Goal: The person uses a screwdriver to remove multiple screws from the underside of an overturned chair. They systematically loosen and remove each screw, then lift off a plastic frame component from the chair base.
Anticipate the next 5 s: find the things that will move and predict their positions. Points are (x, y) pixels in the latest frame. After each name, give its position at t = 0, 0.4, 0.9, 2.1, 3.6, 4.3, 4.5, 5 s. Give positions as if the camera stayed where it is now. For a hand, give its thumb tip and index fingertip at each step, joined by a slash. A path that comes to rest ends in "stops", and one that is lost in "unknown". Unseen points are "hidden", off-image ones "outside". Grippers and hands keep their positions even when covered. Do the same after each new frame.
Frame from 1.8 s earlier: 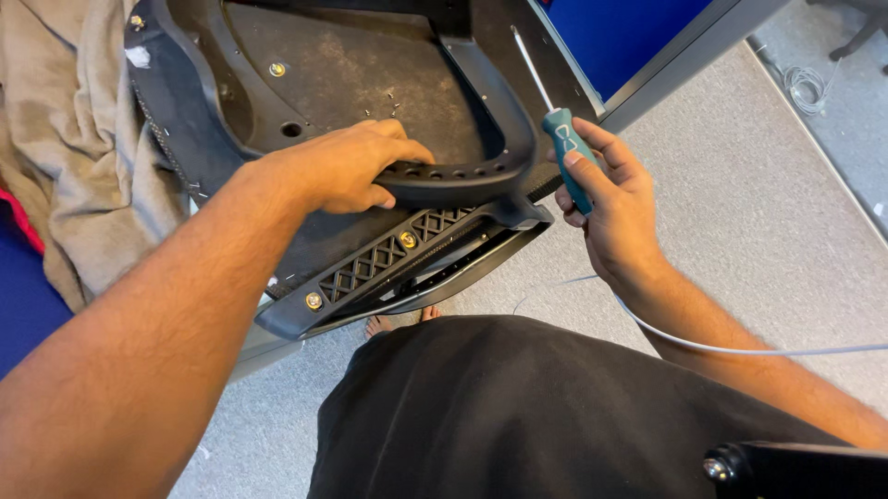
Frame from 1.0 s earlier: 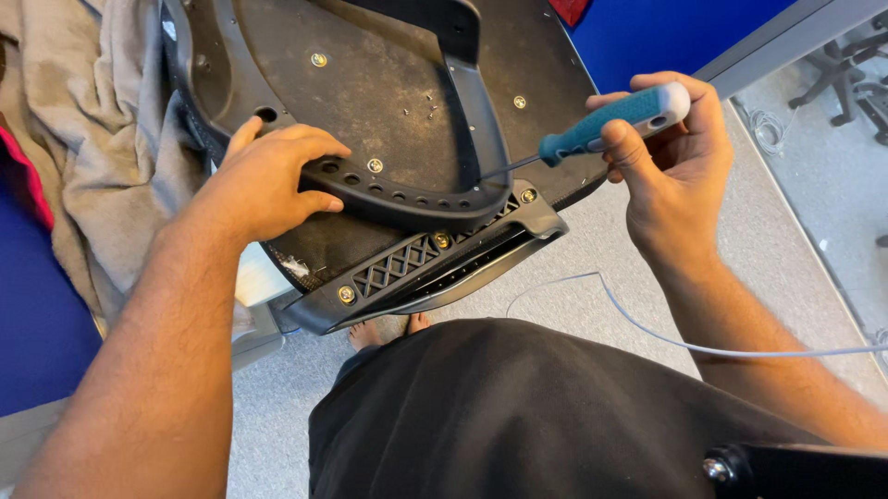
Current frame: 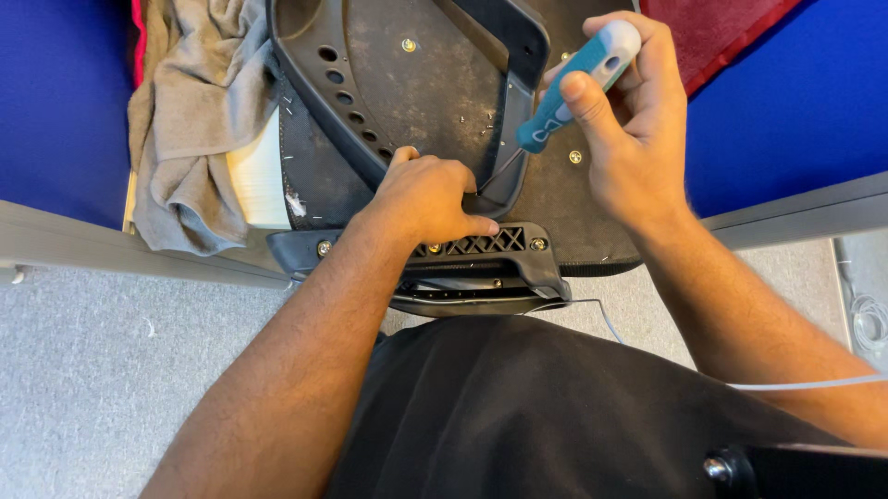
teal-handled screwdriver: (555, 108) (539, 86) (517, 97) (531, 96) (533, 93) (520, 87) (526, 95) (530, 97)
right hand: (569, 79)/(595, 30) (521, 82)/outside (529, 65)/(554, 4) (555, 43)/outside (563, 47)/outside (546, 42)/outside (562, 37)/outside (548, 36)/outside

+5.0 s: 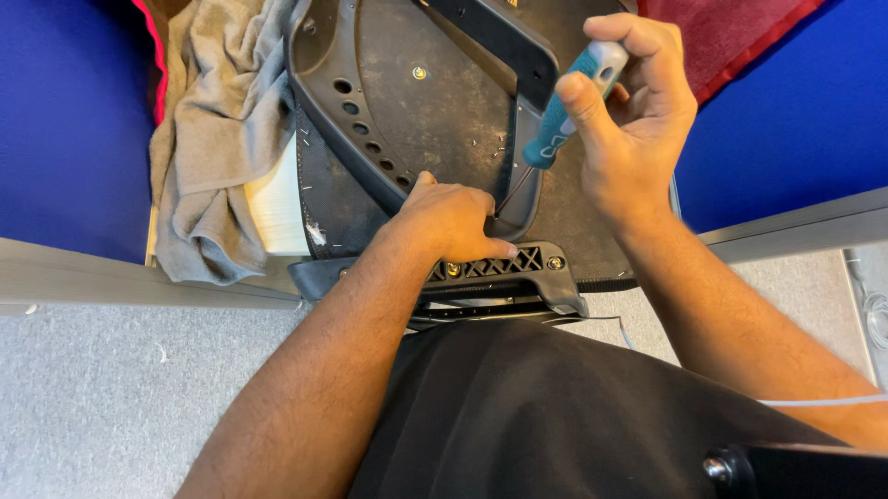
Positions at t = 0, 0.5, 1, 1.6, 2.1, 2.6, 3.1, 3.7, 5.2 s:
left hand: (512, 260)/(482, 220) (512, 259)/(482, 222) (513, 258)/(481, 225) (513, 255)/(476, 227) (512, 255)/(477, 224) (513, 255)/(478, 224) (513, 254)/(477, 224) (516, 254)/(480, 224) (508, 232)/(487, 225)
right hand: (571, 73)/(594, 31) (569, 71)/(585, 18) (583, 91)/(615, 39) (567, 83)/(606, 34) (593, 92)/(620, 40) (579, 86)/(601, 35) (567, 82)/(595, 33) (593, 75)/(604, 37) (599, 90)/(629, 29)

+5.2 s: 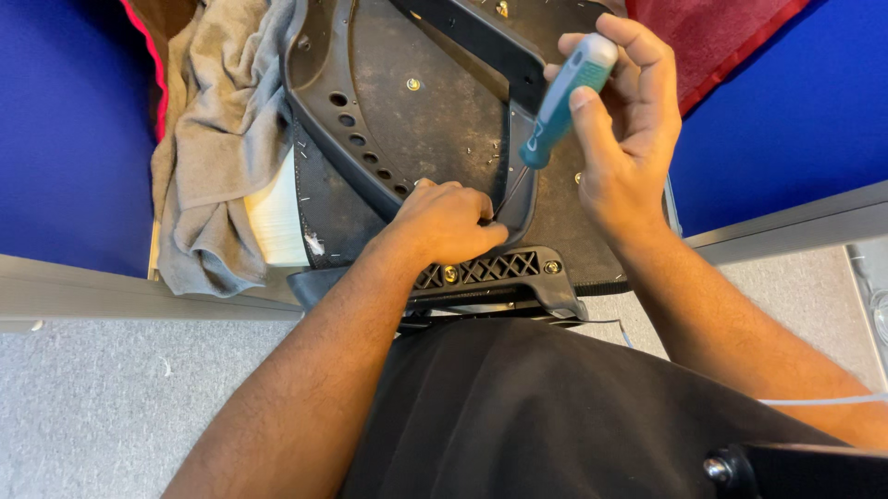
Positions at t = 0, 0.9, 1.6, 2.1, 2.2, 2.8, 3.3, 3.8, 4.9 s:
teal-handled screwdriver: (551, 125) (630, 120) (661, 145) (640, 142) (637, 143) (620, 144) (566, 133) (499, 129) (499, 132)
black plastic armrest frame with round holes: (359, 161) (363, 157) (361, 166) (354, 145) (349, 140) (368, 109) (358, 108) (354, 116) (351, 121)
left hand: (502, 235)/(482, 229) (498, 199)/(487, 198) (536, 212)/(494, 197) (489, 243)/(465, 214) (469, 242)/(450, 210) (421, 243)/(434, 201) (438, 240)/(427, 201) (424, 200)/(443, 197) (423, 204)/(439, 200)
right hand: (583, 92)/(609, 31) (693, 88)/(748, 41) (726, 124)/(788, 79) (705, 116)/(760, 77) (697, 117)/(750, 75) (675, 127)/(730, 77) (609, 118)/(654, 63) (526, 112)/(559, 64) (513, 107)/(547, 58)

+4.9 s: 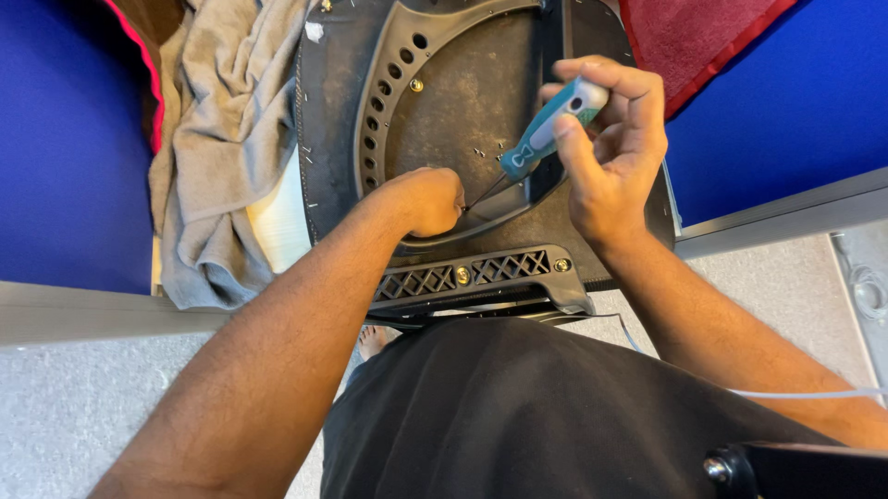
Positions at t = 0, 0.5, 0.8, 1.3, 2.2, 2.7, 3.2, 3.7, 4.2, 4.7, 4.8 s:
teal-handled screwdriver: (534, 144) (524, 143) (522, 137) (521, 141) (515, 133) (516, 133) (513, 137) (519, 128) stops
left hand: (445, 212)/(459, 207) (443, 212)/(460, 208) (444, 213)/(458, 208) (444, 213)/(454, 213) (441, 212)/(438, 221) stops
right hand: (548, 119)/(583, 70) (528, 106)/(548, 57) (533, 102)/(554, 61) (522, 108)/(549, 50) (533, 99)/(555, 45) (540, 95)/(554, 45) (525, 101)/(551, 54) (545, 101)/(559, 43) (530, 97)/(548, 34) (526, 113)/(567, 41) (540, 109)/(564, 35)

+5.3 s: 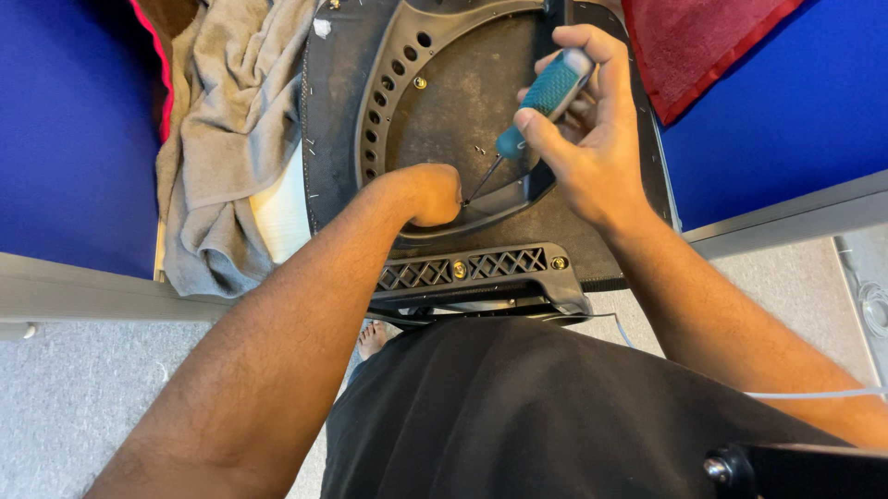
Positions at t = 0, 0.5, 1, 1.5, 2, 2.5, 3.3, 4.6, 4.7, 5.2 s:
teal-handled screwdriver: (527, 122) (569, 119) (613, 140) (615, 143) (620, 141) (643, 167) (645, 159) (618, 171) stops
black plastic armrest frame with round holes: (370, 126) (371, 128) (371, 128) (371, 128) (371, 128) (371, 128) (379, 132) (405, 136) stops
left hand: (451, 204)/(439, 212) (461, 213)/(465, 199) (456, 202)/(456, 195) (467, 196)/(461, 194) (461, 198)/(455, 191) (481, 158)/(465, 157) (508, 234)/(502, 206) (533, 259)/(516, 218) stops
right hand: (531, 117)/(565, 43) (582, 96)/(640, 25) (633, 119)/(693, 67) (634, 122)/(697, 67) (642, 120)/(705, 69) (670, 152)/(744, 104) (661, 142)/(742, 104) (612, 167)/(679, 126) (609, 161)/(676, 122) (632, 153)/(671, 101)

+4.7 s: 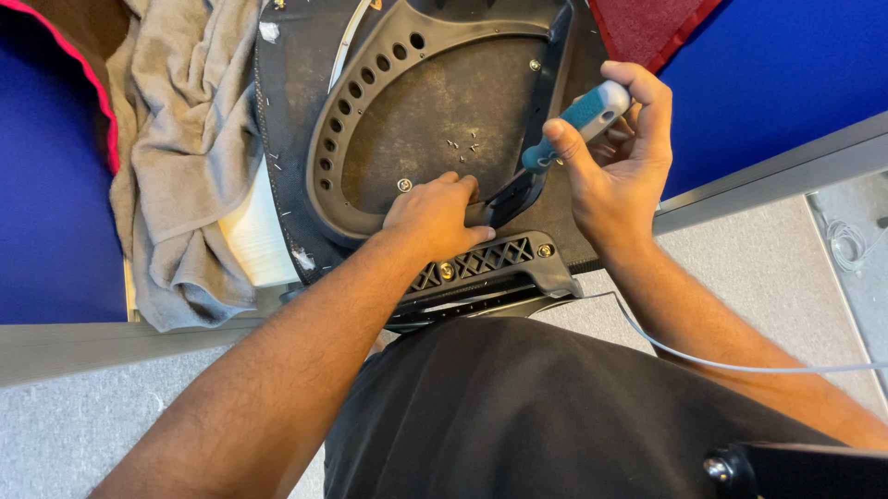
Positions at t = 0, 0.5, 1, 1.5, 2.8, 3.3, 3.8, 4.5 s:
teal-handled screwdriver: (555, 140) (557, 138) (539, 137) (542, 135) (541, 135) (539, 128) (550, 130) (548, 127)
right hand: (549, 130)/(611, 82) (567, 119)/(600, 60) (545, 115)/(576, 62) (569, 105)/(587, 68) (553, 107)/(565, 66) (562, 101)/(588, 54) (573, 100)/(583, 53) (568, 112)/(592, 49)

